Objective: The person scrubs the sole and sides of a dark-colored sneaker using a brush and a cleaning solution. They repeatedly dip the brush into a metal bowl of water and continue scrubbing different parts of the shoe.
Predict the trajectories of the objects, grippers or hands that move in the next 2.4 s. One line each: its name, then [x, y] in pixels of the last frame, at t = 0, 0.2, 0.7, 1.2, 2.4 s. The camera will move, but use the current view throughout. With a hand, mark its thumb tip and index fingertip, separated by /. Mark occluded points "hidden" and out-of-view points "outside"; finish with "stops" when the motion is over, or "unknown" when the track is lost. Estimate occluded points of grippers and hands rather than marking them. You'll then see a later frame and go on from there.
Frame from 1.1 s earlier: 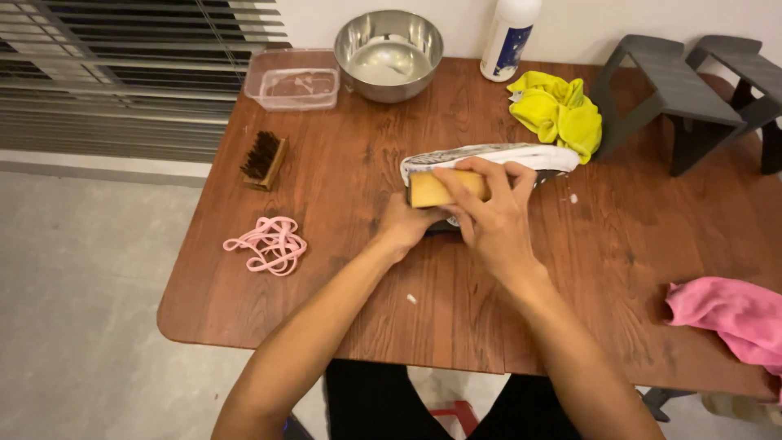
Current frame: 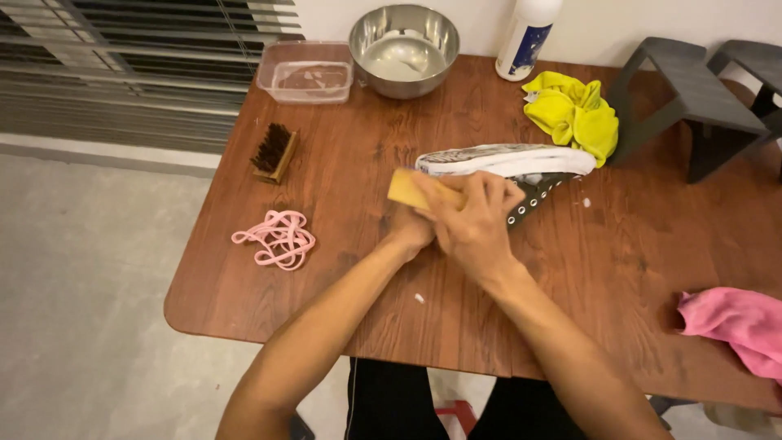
dark high-top sneaker: [507, 180] [499, 179] [499, 179] [492, 188] [469, 161]
wooden brush with blue bristles: [425, 193] [459, 171] [467, 156] [538, 148] [560, 151]
left hand: [466, 212]/[449, 202] [473, 211]/[455, 199] [466, 209]/[449, 200] [476, 207]/[457, 192] [441, 173]/[435, 168]
right hand: [431, 199]/[442, 190] [450, 188]/[457, 162] [458, 176]/[461, 156] [527, 163]/[534, 127] [584, 147]/[597, 129]

